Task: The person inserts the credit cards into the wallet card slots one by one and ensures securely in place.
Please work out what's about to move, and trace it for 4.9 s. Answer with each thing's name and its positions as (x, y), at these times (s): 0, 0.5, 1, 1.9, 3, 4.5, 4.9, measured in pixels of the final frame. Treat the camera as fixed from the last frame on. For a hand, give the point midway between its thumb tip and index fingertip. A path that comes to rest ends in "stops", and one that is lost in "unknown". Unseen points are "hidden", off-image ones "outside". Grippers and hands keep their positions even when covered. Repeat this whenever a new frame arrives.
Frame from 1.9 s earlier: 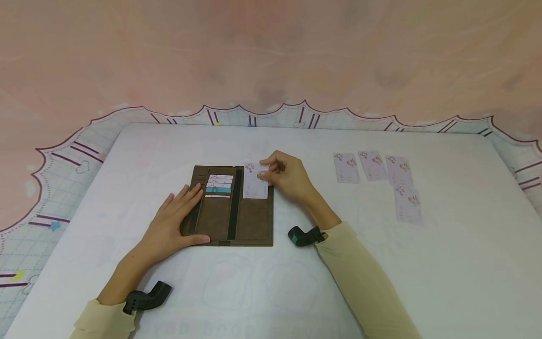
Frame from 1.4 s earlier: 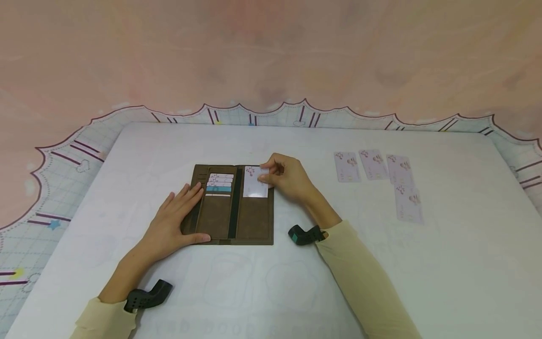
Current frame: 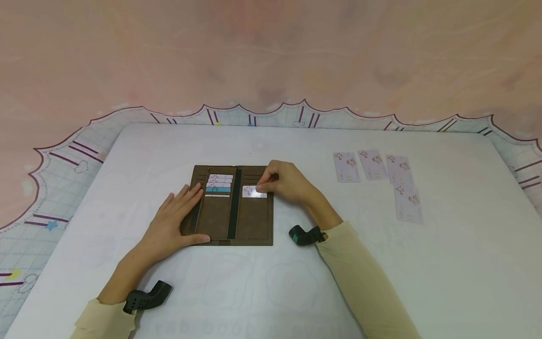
right hand: (253, 188) (252, 194) (252, 195) (254, 185) (339, 156) (334, 161) (335, 156)

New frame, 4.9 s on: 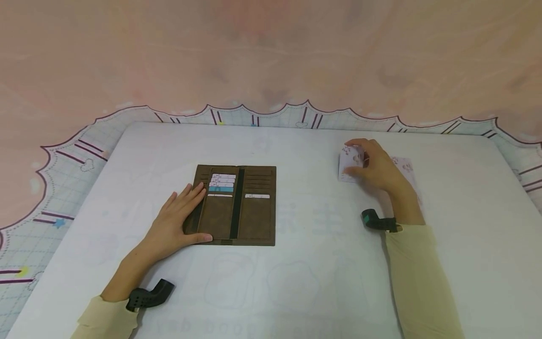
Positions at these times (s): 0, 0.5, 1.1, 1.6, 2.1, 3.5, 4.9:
pale pink patterned card: (350, 163) (347, 163) (329, 158) (298, 156) (275, 165) (259, 174) (257, 183)
right hand: (340, 157) (341, 152) (325, 147) (296, 145) (274, 154) (258, 161) (254, 175)

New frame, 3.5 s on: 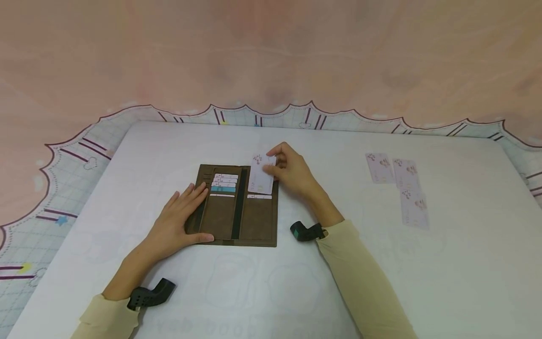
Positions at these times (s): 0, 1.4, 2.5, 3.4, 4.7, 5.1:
pale pink patterned card: (262, 174) (260, 183) (260, 189) stops
right hand: (261, 162) (257, 175) (257, 186) (258, 189) stops

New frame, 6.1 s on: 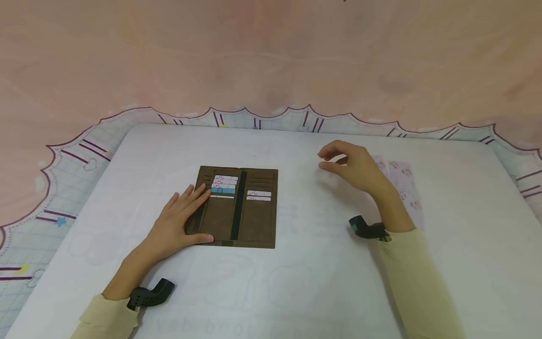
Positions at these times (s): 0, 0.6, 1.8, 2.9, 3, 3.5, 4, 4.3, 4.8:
pale pink patterned card: (380, 165) (380, 165) (376, 168) (380, 168) (380, 168) (378, 167) (376, 166) (367, 160) (339, 152)
right hand: (314, 161) (371, 162) (367, 168) (368, 165) (368, 165) (372, 159) (372, 155) (363, 150) (334, 141)

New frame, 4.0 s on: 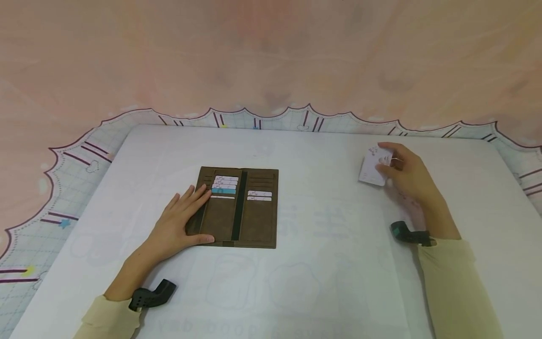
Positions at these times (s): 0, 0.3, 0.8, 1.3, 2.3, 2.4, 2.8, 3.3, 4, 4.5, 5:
pale pink patterned card: (375, 166) (366, 160) (339, 152) (311, 151) (265, 164) (264, 166) (257, 169) (260, 175) (260, 176) (259, 179) (259, 183)
right hand: (372, 154) (363, 149) (334, 141) (307, 139) (263, 153) (261, 154) (256, 158) (258, 163) (259, 167) (257, 171) (256, 180)

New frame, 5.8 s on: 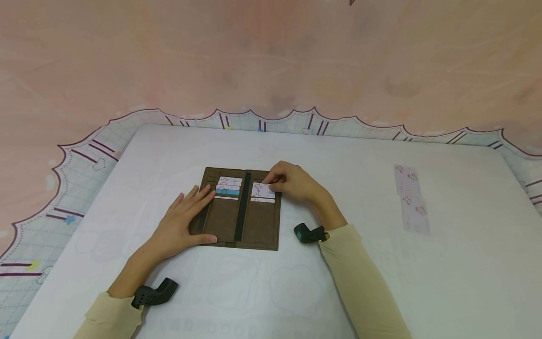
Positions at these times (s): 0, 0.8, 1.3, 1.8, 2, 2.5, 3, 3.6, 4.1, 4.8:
right hand: (262, 186) (263, 184) (263, 186) (263, 186) (263, 180) (302, 165) (367, 174) (407, 200) (409, 209) (406, 211)

